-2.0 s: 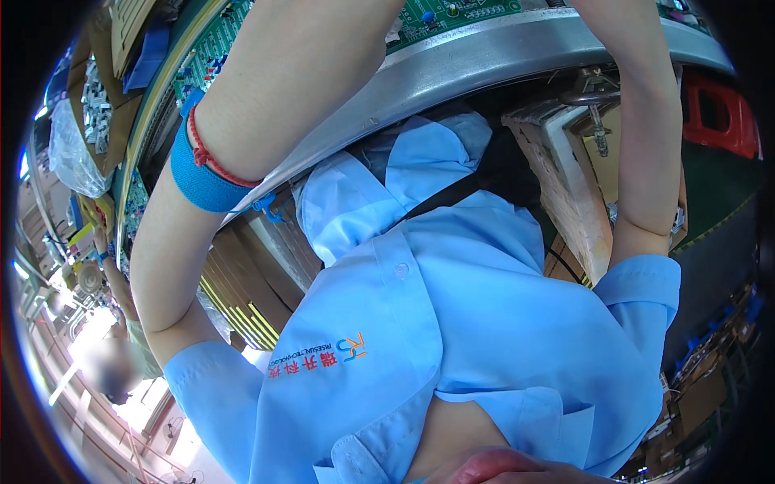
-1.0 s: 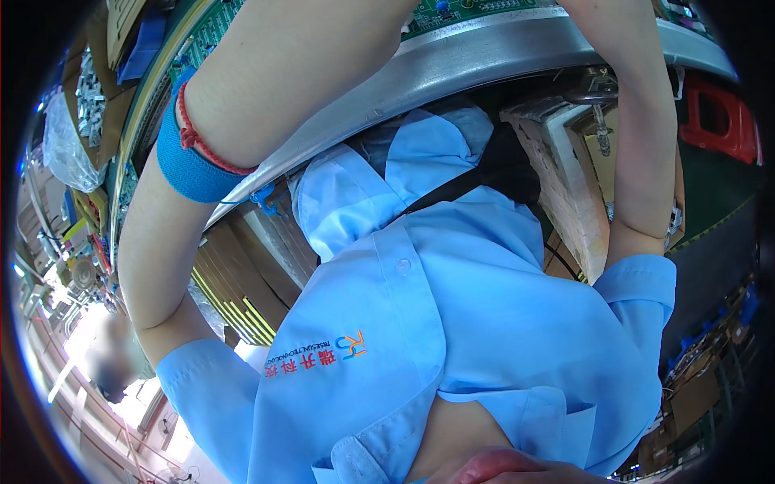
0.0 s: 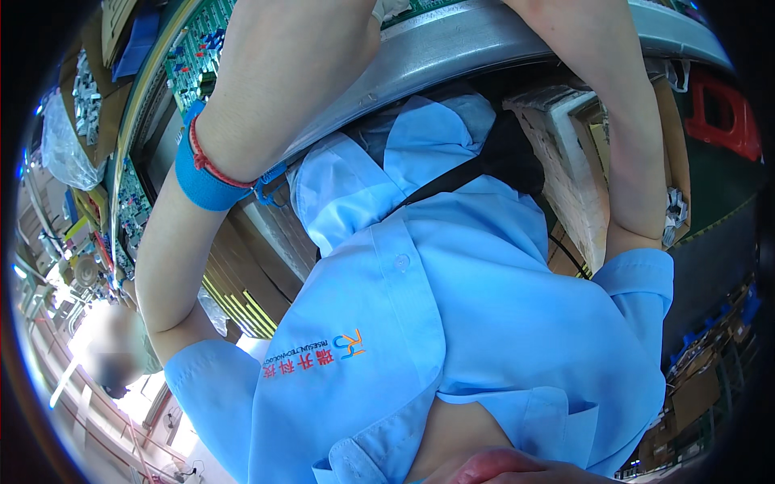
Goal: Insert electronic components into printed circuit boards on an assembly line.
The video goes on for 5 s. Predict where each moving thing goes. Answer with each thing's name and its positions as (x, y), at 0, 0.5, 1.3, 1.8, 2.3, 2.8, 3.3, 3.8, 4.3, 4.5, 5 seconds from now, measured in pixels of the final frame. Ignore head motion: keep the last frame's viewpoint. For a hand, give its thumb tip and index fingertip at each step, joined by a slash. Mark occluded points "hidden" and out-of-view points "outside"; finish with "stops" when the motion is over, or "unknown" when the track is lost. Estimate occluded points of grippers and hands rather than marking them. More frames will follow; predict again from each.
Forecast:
white plastic connector: hidden hidden (170, 145) (173, 165) (178, 160) (183, 145) hidden hidden hidden hidden hidden
left hand: (372, 1)/outside outside (172, 159)/(159, 136) (180, 178)/(155, 157) (187, 173)/(162, 151) (187, 151)/(155, 124) (194, 124)/(138, 127) (231, 127)/(213, 71) (189, 125)/(160, 92) (184, 109)/(158, 76) (171, 128)/(148, 101)
right hand: outside outside (215, 112)/(199, 111) (219, 115)/(197, 110) (234, 115)/(208, 115) (116, 164)/(127, 162) (170, 474)/(239, 471) unknown

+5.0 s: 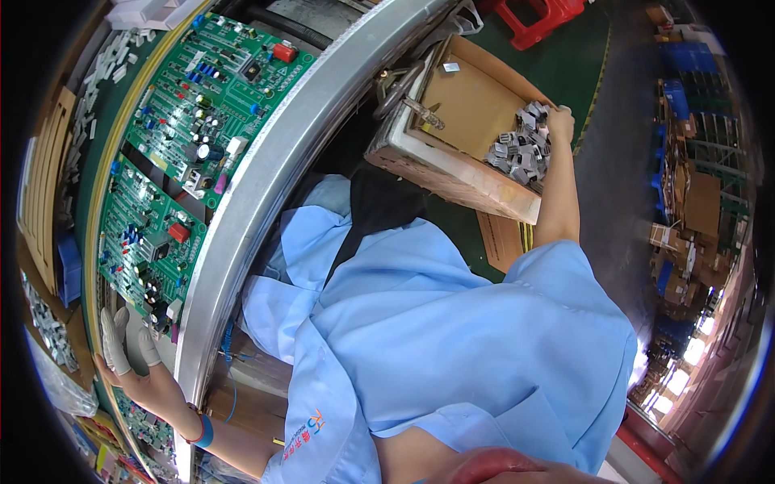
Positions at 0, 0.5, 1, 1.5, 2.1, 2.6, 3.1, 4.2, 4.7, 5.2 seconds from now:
silver heat sink with transistor: hidden hidden hidden hidden outside (151, 266) (164, 287) (164, 279) stops
yellow and black transformer: hidden hidden hidden hidden hidden hidden hidden (189, 456) (130, 288) (149, 263)
left hand: (136, 331)/(108, 316) (134, 318)/(106, 299) (153, 360)/(123, 349) (224, 444)/(209, 450) (220, 433)/(223, 437) (215, 424)/(211, 425) (220, 431)/(214, 432) (185, 472)/(164, 451) (160, 296)/(97, 253) (167, 278)/(121, 214)
right hand: (555, 111)/(562, 113) (526, 87)/(529, 83) (466, 86)/(470, 71) (301, 187)/(290, 170) outside (170, 249)/(128, 250) (179, 272)/(151, 278) (169, 195)/(112, 208) (553, 70)/(565, 62) (538, 120)/(554, 114)

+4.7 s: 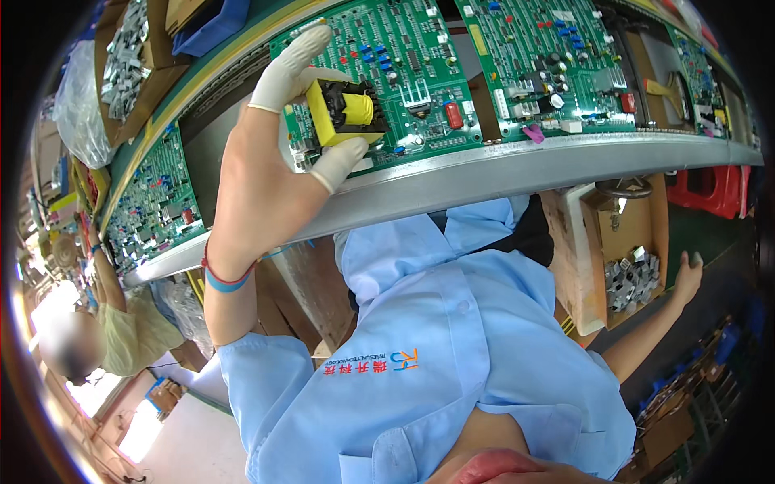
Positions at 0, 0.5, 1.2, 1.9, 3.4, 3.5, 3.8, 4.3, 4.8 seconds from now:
yellow and black transformer: (345, 113) (383, 112) (388, 114) (403, 115) stops
silver heat sink with transistor: hidden (648, 265) (649, 259) hidden (611, 112) (607, 110) (581, 101) stops
yellow and black transformer: hidden hidden hidden hidden (177, 299) (176, 299) (148, 310) (141, 273) (157, 253)
left hand: (354, 149)/(326, 37) (360, 136)/(400, 39) (385, 136)/(383, 21) (181, 275)/(161, 275) (176, 303)/(170, 293) (177, 299)/(171, 289) (146, 318)/(144, 304) (138, 297)/(122, 265) (158, 283)/(147, 237)
right hand: (685, 250)/(695, 252) (644, 269)/(655, 274) (643, 263)/(653, 265) (637, 207)/(644, 202) (628, 124)/(627, 100) (621, 120)/(620, 101) (599, 109)/(589, 84) (601, 95)/(607, 88) (600, 98)/(603, 86)

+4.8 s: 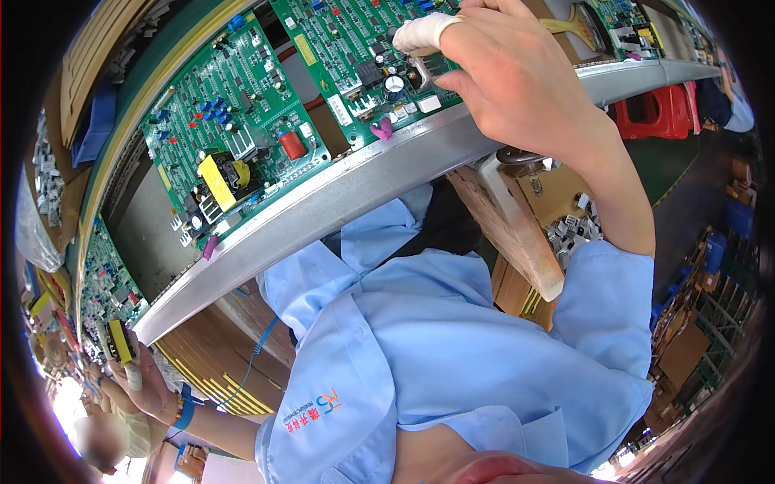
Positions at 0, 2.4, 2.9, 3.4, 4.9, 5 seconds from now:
green circuit board: (369, 48) (369, 48) (369, 48) (369, 48) (369, 48) outside
green circuit board: (230, 133) (230, 133) (230, 133) (230, 133) (252, 76) (244, 80)
green circuit board: (111, 278) (111, 278) (111, 278) (111, 278) (151, 232) (155, 227)
yellow and black transformer: (119, 341) (488, 56) (477, 67) (469, 35) (453, 28) (453, 28)
left hand: (127, 368)/(108, 330) (425, 55)/(467, 11) (441, 69)/(450, 24) (439, 51)/outside (104, 272)/(95, 263) (103, 269)/(95, 259)

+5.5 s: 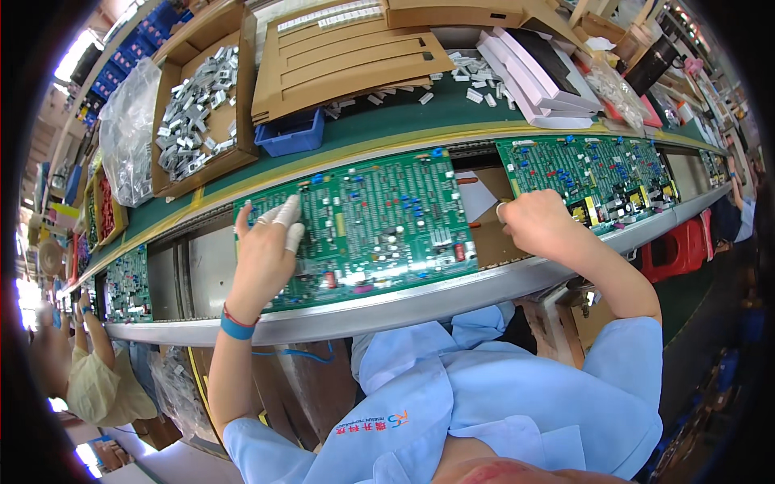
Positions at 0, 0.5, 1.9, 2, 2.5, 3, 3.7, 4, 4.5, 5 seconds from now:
green circuit board: (630, 175) (641, 173) hidden hidden (607, 162) stops
green circuit board: (549, 175) (579, 170) hidden hidden (602, 169) stops
green circuit board: (403, 218) (438, 213) (444, 214) stops
green circuit board: (288, 246) (318, 240) (325, 240) stops
white plastic connector: hidden hidden hidden (409, 128) (400, 194) (391, 259) (395, 258) (394, 258) (402, 259) (402, 259)
white plastic connector: hidden hidden hidden hidden hidden hidden hidden hidden (435, 112) (422, 146)
left hand: (294, 226)/(294, 198) (321, 207)/(320, 184) (419, 118)/(427, 106) (406, 133)/(412, 120) (366, 248)/(364, 232) (391, 265)/(377, 277) (390, 262)/(376, 276) (390, 262)/(377, 278) (377, 222)/(363, 237) (388, 118)/(386, 116)
right hand: (509, 231)/(515, 225) (554, 216)/(554, 213) (536, 205)/(539, 193) (520, 157)/(516, 143) (477, 93)/(484, 92) (492, 93)/(490, 92) (462, 103)/(465, 98) (435, 99)/(442, 92) (437, 117)/(437, 110) (427, 148)/(424, 139)

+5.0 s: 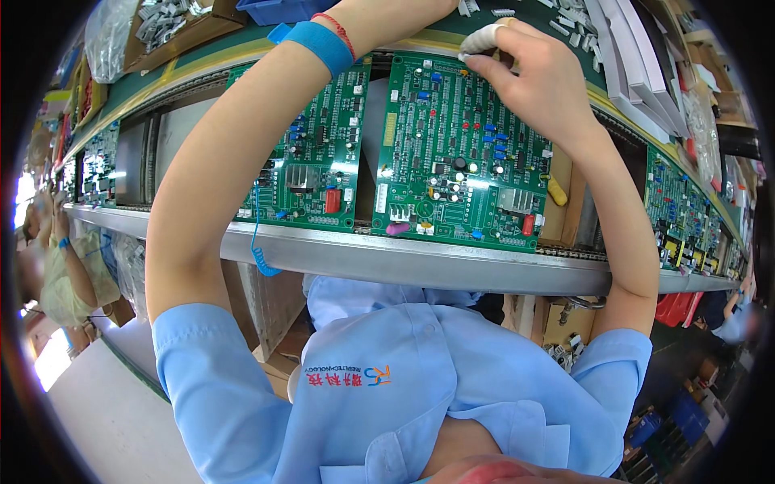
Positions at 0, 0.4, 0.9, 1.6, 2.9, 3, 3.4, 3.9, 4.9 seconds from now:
white plastic connector: (465, 57) (445, 64) (448, 63) (462, 69) stops
white plastic connector: hidden hidden hidden (214, 198) (227, 188) stops
white plastic connector: hidden hidden hidden hidden (366, 36) (359, 39) (350, 41) (318, 55) (266, 85)
left hand: (431, 8)/(430, 5) (430, 16)/(424, 10) outside (211, 179)/(212, 180) (184, 74)/(188, 74) (182, 79)/(185, 78) (183, 83)/(187, 82) (185, 85)/(186, 79) (207, 13)/outside
right hand: (471, 62)/(471, 49) (455, 66)/(462, 61) (459, 68)/(463, 65) (527, 18)/(530, 9) (286, 45)/(278, 38) (280, 52)/(272, 44) (284, 55)/(256, 44) (275, 60)/(266, 56) (678, 97)/(680, 79)

